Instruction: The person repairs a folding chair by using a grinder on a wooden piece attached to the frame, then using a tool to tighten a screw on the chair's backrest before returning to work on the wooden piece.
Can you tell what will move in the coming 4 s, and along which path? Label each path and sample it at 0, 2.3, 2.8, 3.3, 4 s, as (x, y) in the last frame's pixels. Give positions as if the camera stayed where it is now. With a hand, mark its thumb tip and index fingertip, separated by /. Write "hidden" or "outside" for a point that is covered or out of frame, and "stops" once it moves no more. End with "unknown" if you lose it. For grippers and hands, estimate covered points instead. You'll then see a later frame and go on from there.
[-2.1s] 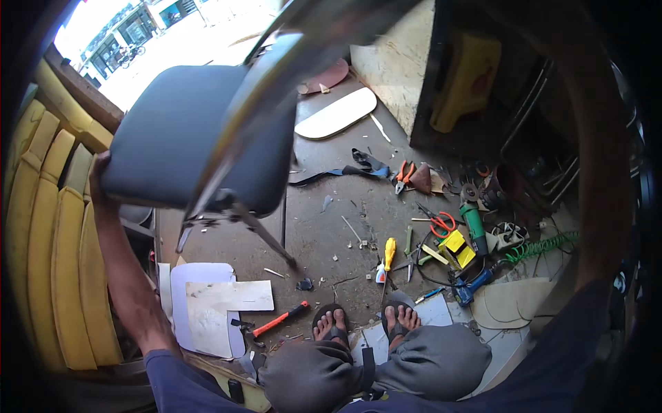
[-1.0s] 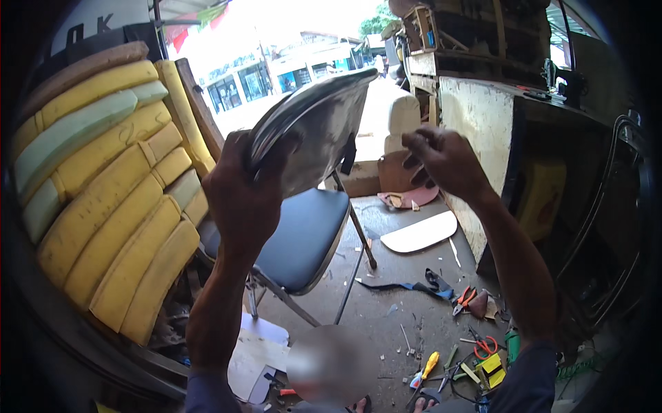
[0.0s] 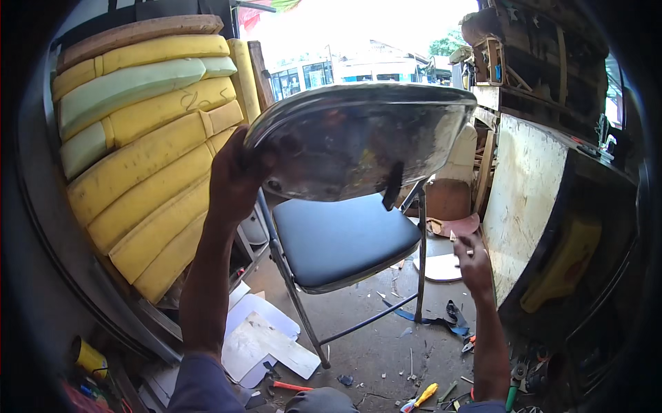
folding metal chair with clamped plywood backrest: (346, 212) (362, 227) stops
right hand: (458, 243)/(460, 238) outside (482, 401)/(479, 391) (468, 412)/outside (455, 404)/(456, 403)

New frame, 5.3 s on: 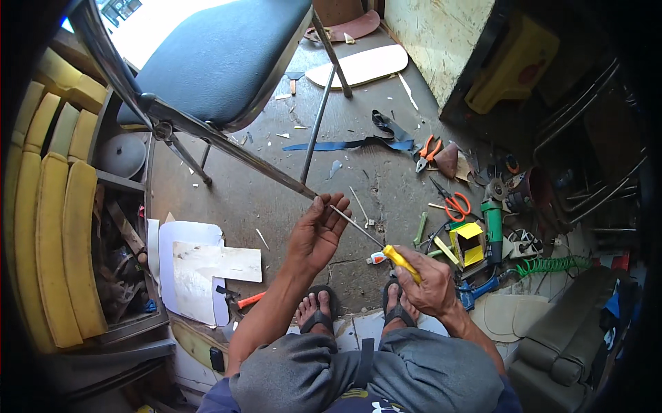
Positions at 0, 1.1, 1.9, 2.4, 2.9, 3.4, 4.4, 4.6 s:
folding metal chair with clamped plywood backrest: (212, 72) (212, 72) (231, 26) (241, 22) (248, 24) (265, 29) (279, 32) (283, 35)
yellow-handled screwdriver: (395, 257) (400, 213) (395, 84) (372, 58) outside hidden hidden hidden
left hand: (317, 200)/(326, 197) (294, 112)/(326, 111) unknown
right hand: (399, 271)/(400, 245) (408, 233)/(397, 205) (439, 161)/(400, 80) (406, 159)/(390, 72) (354, 319)/(378, 78) outside/(339, 25) (312, 273)/(382, 99) (277, 283)/(377, 95)

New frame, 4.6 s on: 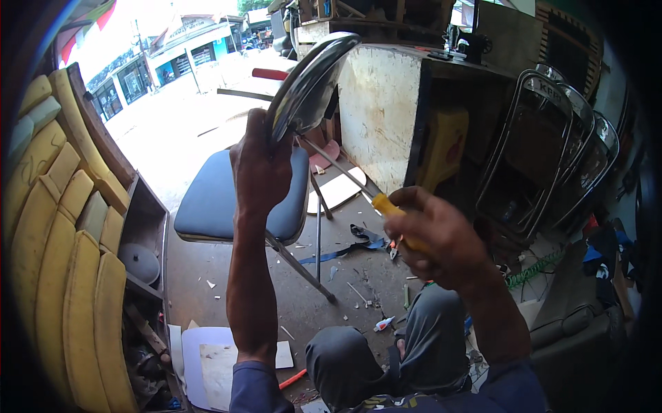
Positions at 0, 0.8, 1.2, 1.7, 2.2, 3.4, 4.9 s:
folding metal chair with clamped plywood backrest: (293, 181) (288, 180) (292, 180) (291, 182) (290, 180) (293, 189) (284, 205)
yellow-handled screwdriver: (385, 206) (376, 214) (380, 211) (373, 208) (375, 215) (355, 189) (373, 236)
right hand: (379, 238)/(379, 219) (380, 225)/(384, 203) (379, 225)/(390, 209) (377, 236)/(382, 215) (374, 229)/(380, 203) (369, 212)/(365, 184) (302, 149)/(313, 153)

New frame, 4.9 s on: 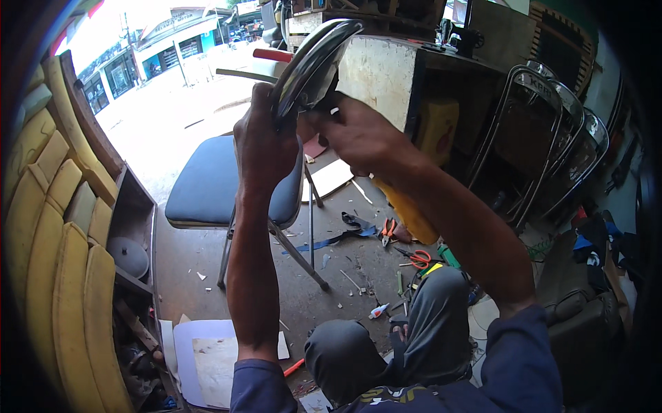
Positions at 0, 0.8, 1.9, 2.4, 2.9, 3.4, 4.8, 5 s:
folding metal chair with clamped plywood backrest: (284, 186) (262, 166) (308, 206) (319, 161) (286, 217) (312, 245) (316, 249) (316, 249)
yellow-handled screwdriver: (395, 198) (447, 129) (446, 287) stops
green-handled carving tool: (400, 283) (400, 283) (400, 283) (400, 283) (400, 283) hidden (371, 276) (365, 279)
left hand: (296, 104)/(282, 97) (278, 103)/(265, 100) (342, 124)/(345, 109) (426, 202)/(439, 195) (352, 267)/(352, 267) (352, 287)/(352, 287) (358, 287)/(360, 274) (359, 284)/(360, 277)
right hand: (311, 124)/(319, 131) (323, 118)/(326, 117) (475, 136)/(472, 126) (466, 138)/(458, 142) (390, 223)/(390, 210) (398, 251)/(400, 246) (368, 279)/(367, 274) (370, 283)/(365, 277)

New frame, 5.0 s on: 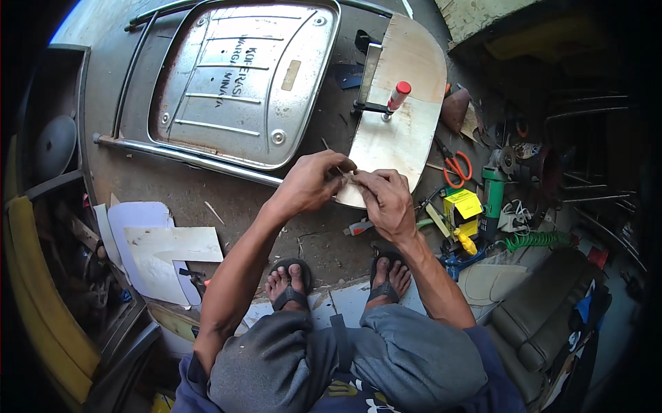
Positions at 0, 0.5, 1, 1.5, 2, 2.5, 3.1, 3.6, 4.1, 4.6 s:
green-handled carving tool: (357, 179) (424, 208) (424, 197) stops
pale yellow utility knife: (437, 220) (437, 220) (437, 220) (437, 220) (437, 220) (435, 214) (455, 224) (393, 200) (378, 191) (361, 191)
left hand: (343, 182)/(349, 167) (347, 183)/(347, 174) (343, 184)/(342, 174) (344, 180)/(338, 172) (343, 173)/(338, 167) (345, 173)/(340, 167) (345, 175)/(341, 168) (349, 176)/(344, 165) (342, 164)/(334, 156) (341, 195)/(336, 180)
right hand: (362, 189)/(358, 175) (418, 200)/(418, 186) (414, 222)/(414, 214) (404, 259)/(405, 249) (421, 260)/(420, 253) (437, 227)/(440, 216) (452, 246)/(449, 232) (398, 210)/(394, 191) (383, 199)/(386, 188) (371, 199)/(378, 194)

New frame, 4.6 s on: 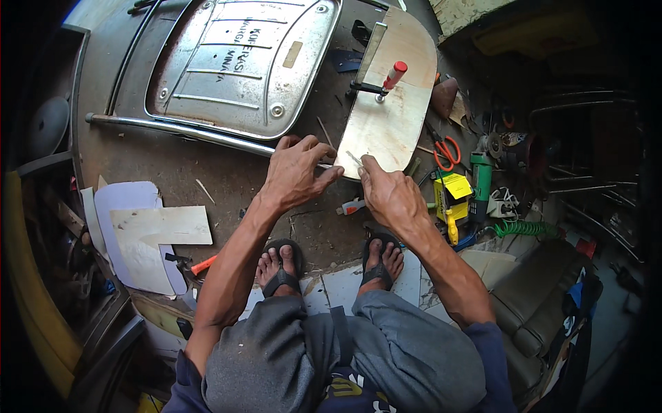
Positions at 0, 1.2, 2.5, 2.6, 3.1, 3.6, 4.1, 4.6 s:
folding metal chair with clamped plywood backrest: (274, 72) (267, 74) (270, 85) (273, 87) (273, 98) (276, 95) (276, 92) (275, 88)
pale yellow utility knife: (357, 162) (358, 162) (351, 165) (349, 168) (353, 174) (357, 182) (358, 177) (359, 182)
left hand: (336, 170)/(331, 155) (344, 179)/(337, 156) (340, 183)/(336, 170) (338, 186)/(333, 173) (338, 191)/(333, 180) (339, 191)/(335, 178) stops
right hand: (366, 173)/(373, 170) (365, 175)/(378, 169) (368, 190)/(375, 182) (365, 192)/(373, 184) (367, 195)/(374, 195) (365, 201)/(372, 194) (371, 201)/(375, 198) (362, 195)/(375, 191)

